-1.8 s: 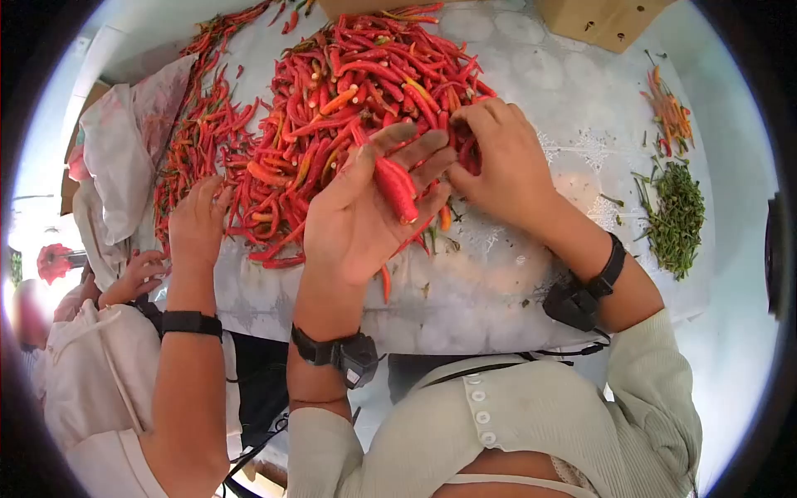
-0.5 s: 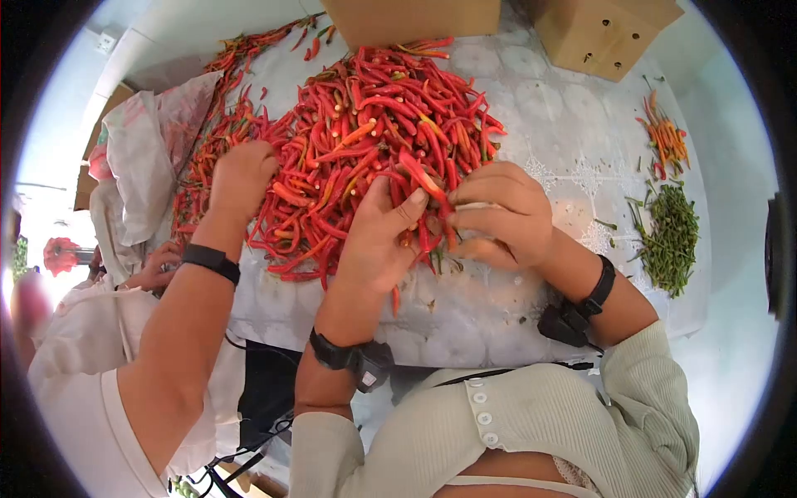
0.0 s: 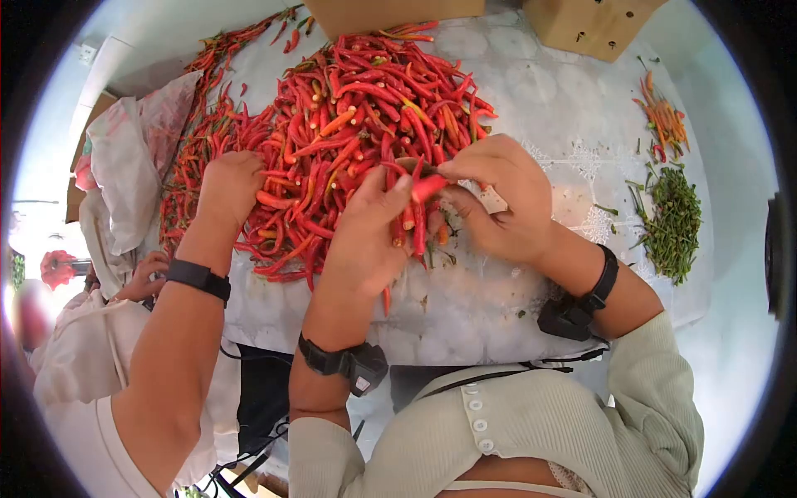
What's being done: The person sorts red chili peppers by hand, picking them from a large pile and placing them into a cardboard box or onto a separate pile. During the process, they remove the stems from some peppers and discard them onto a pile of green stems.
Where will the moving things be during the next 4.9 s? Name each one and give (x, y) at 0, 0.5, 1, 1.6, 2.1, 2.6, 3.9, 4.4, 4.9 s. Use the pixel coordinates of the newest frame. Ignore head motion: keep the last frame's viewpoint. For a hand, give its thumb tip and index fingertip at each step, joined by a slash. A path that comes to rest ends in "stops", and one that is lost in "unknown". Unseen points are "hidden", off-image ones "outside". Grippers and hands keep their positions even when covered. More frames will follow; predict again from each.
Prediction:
handful of red chilies: (415, 205) (409, 216) (398, 197) (389, 189) (400, 185) (407, 193) hidden hidden hidden
few red chilies: hidden hidden (449, 195) (459, 204) (463, 187) (462, 164) hidden hidden hidden
bunch of orange and red chilies: hidden hidden hidden hidden hidden hidden (327, 142) (254, 120) (276, 150)
bunch of orange and greenish chilies: hidden hidden hidden hidden hidden hidden hidden (473, 94) (489, 73)
left hand: (405, 175)/(418, 160) (411, 193)/(424, 171) (388, 174)/(402, 142) (386, 174)/(401, 141) (418, 202)/(412, 142) (426, 205)/(417, 153) (332, 148)/(321, 131) (269, 95)/(282, 89) (308, 133)/(306, 133)
right hand: (447, 193)/(445, 175) (441, 187)/(438, 173) (425, 216)/(433, 206) (454, 152)/(426, 171) (452, 155)/(435, 172) (438, 170)/(436, 181) (477, 58)/(472, 61) (482, 103)/(471, 92) (475, 83)/(472, 86)

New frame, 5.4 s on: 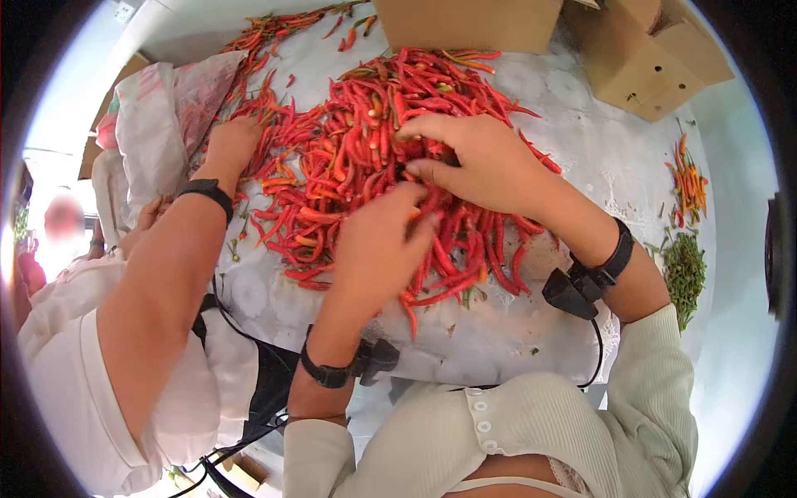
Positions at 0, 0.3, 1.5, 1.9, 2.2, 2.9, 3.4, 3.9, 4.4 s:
bunch of orange and red chilies: (411, 218) (369, 207) (328, 130) (340, 138) (350, 144) (337, 126) (327, 113) (378, 91) (340, 85)
bunch of orange and greenish chilies: (421, 149) (487, 162) (423, 145) (427, 162) (444, 145) (479, 51) (475, 95) (426, 82) (443, 84)
left hand: (438, 219)/(422, 198) (399, 205)/(387, 193) (347, 128)/(336, 125) (395, 144)/(375, 136) (364, 152)/(363, 149) (380, 123)/(359, 110) (342, 121)/(343, 119) (397, 107)/(378, 103) (362, 92)/(358, 95)
right hand: (420, 167)/(413, 141) (483, 176)/(470, 152) (436, 161)/(418, 144) (446, 169)/(433, 155) (452, 162)/(452, 139) (454, 56)/(467, 61) (458, 111)/(465, 110) (413, 101)/(430, 85) (436, 103)/(445, 107)

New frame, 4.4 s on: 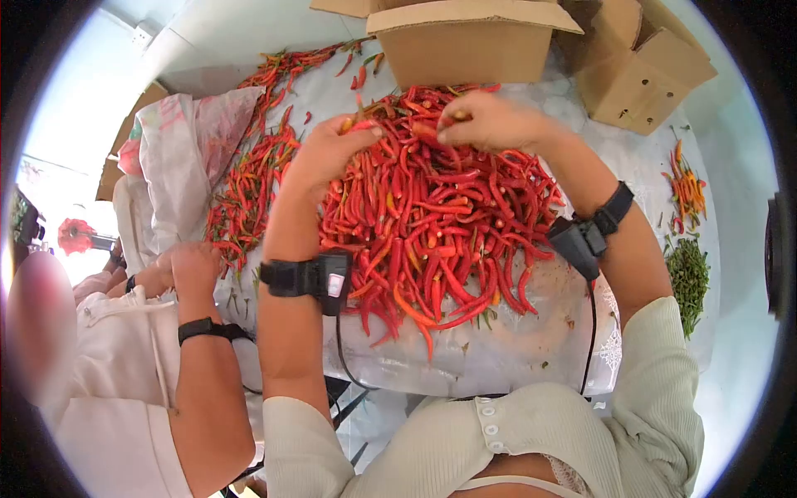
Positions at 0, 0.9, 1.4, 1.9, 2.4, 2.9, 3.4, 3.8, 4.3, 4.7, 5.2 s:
bunch of orange and red chilies: (357, 126) (393, 195) (360, 157) (433, 88) (395, 118) (386, 80) (395, 115) (366, 89) (367, 91) (362, 88) (342, 121)
bunch of orange and greenish chilies: (448, 122) (484, 110) (490, 122) (509, 79) (464, 95) (484, 87) (487, 107) (483, 69) (418, 109) (460, 80) (359, 93)
left hand: (377, 133)/(374, 135) (395, 207)/(374, 203) (361, 167)/(371, 179) (435, 99)/(419, 88) (413, 130)/(400, 125) (397, 91)/(391, 86) (395, 122)/(392, 105) (385, 104)/(372, 97) (380, 106)/(364, 100) (371, 104)/(368, 102) (360, 138)/(352, 124)
right hand: (443, 141)/(451, 143) (477, 124)/(479, 112) (495, 139)/(497, 121) (494, 89)/(501, 88) (479, 98)/(473, 90) (501, 95)/(494, 88) (503, 110)/(502, 106) (469, 84)/(482, 88) (418, 132)/(432, 120) (434, 93)/(442, 89) (361, 107)/(372, 97)

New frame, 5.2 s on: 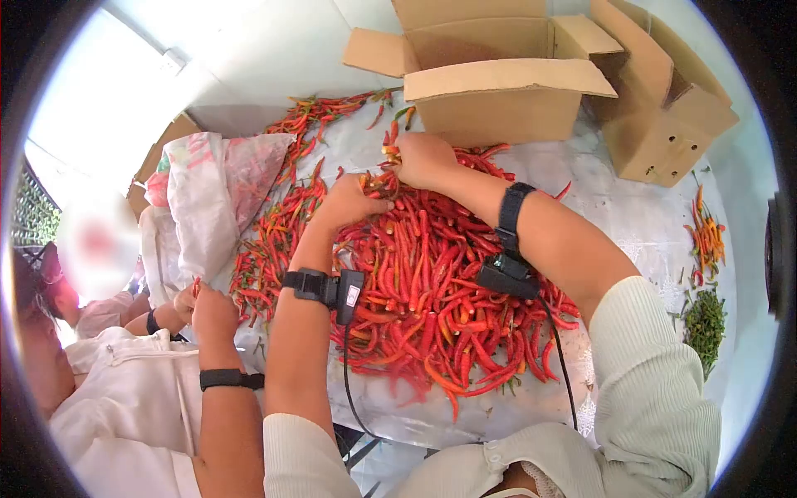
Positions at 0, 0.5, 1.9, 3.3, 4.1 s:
bunch of orange and red chilies: (376, 186) (337, 172) (640, 253) (636, 230) (636, 230)
bunch of orange and greenish chilies: (392, 152) (447, 133) (654, 214) (621, 203) (621, 203)
left hand: (394, 204)/(387, 188) (366, 171)/(360, 170) (668, 208)/(662, 207) (427, 351)/(417, 324) (462, 335)/(459, 318)
right hand: (395, 169)/(406, 158) (425, 162)/(439, 149) (651, 232)/(654, 226) (639, 253)/(655, 218) (523, 333)/(507, 325)

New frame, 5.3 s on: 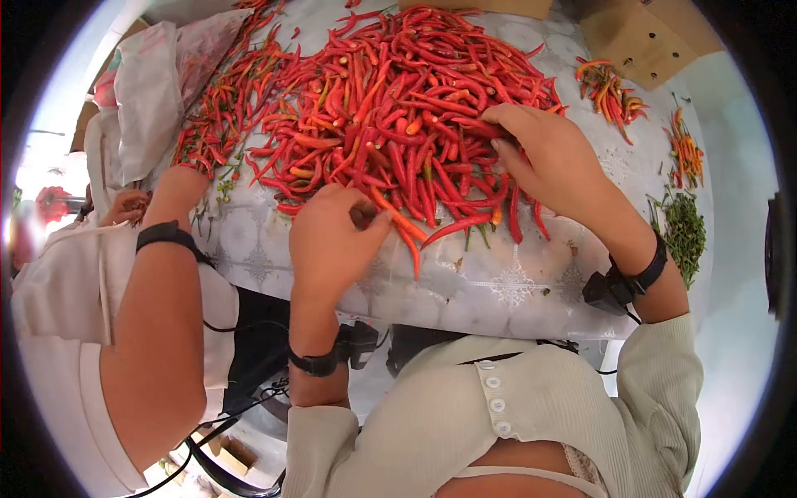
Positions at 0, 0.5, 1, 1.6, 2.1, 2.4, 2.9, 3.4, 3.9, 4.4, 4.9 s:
curved orange-red chili: hidden hidden (512, 206) (489, 207) (504, 275) stops
long orange chili: hidden hidden hidden hidden (391, 141) (354, 135) (322, 145) stops
bunch of orange chilies: hidden hidden hidden hidden (439, 146) (448, 75) (448, 98) (461, 47) (433, 101) (388, 87) (413, 45)
small bunch of orange chilies: hidden hidden hidden hidden hidden hidden hidden hidden (322, 75) (345, 94) (343, 96)
left hand: (385, 217)/(365, 214) (369, 240)/(359, 224) (403, 256)/(410, 233) (409, 136)/(393, 123) (369, 160)/(361, 143) (333, 97)/(317, 104) (361, 78)/(347, 76) (363, 61)/(358, 60) (342, 80)/(328, 82) (355, 108)/(348, 106) (356, 101)/(349, 96)
right hand: (501, 145)/(494, 117) (411, 221)/(413, 208) (531, 219)/(517, 205) (492, 220)/(482, 204) (458, 149)/(438, 136) (456, 77)/(453, 74) (457, 113)/(449, 100) (458, 59)/(460, 55) (447, 102)/(445, 95) (396, 92)/(401, 80) (394, 49)/(391, 58)

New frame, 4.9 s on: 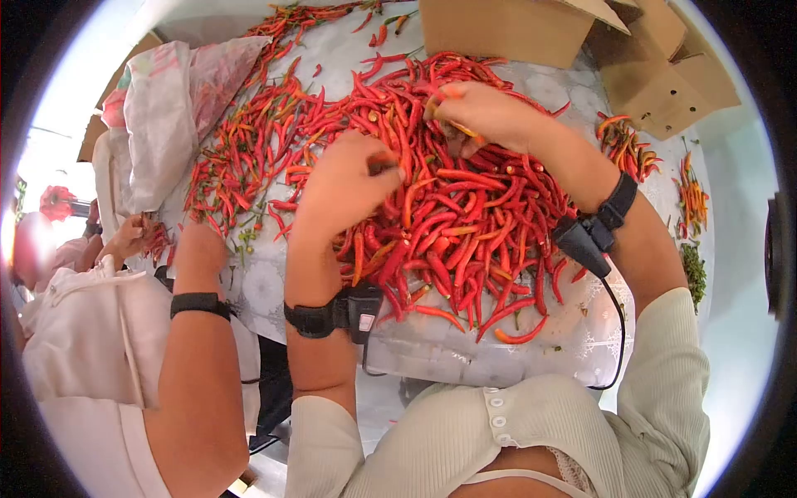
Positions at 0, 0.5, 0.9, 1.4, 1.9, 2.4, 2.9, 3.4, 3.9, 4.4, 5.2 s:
bunch of orange chilies: (451, 112) (432, 174) (475, 112) (397, 140) (462, 159) (381, 145) (473, 53) (409, 98) (422, 147) (395, 99) (473, 52)
small bunch of orange chilies: (379, 163) (301, 129) (356, 156) (299, 114) (382, 138) (344, 146) (368, 129) (383, 141) (298, 124) (300, 137) hidden
left hand: (392, 170)/(383, 163) (321, 127)/(321, 130) (371, 173)/(360, 166) (314, 112)/(320, 114) (395, 159)/(369, 148) (359, 169)/(341, 153) (385, 136)/(365, 135) (388, 160)/(367, 154) (311, 138)/(302, 129) (299, 134)/(302, 111) (388, 124)/(360, 116)
right hand: (432, 116)/(427, 123) (442, 178)/(421, 163) (476, 133)/(478, 127) (410, 142)/(389, 129) (476, 148)/(462, 137) (399, 146)/(389, 136) (440, 58)/(441, 71) (412, 114)/(396, 98) (446, 140)/(415, 134) (408, 104)/(409, 93) (450, 56)/(449, 63)

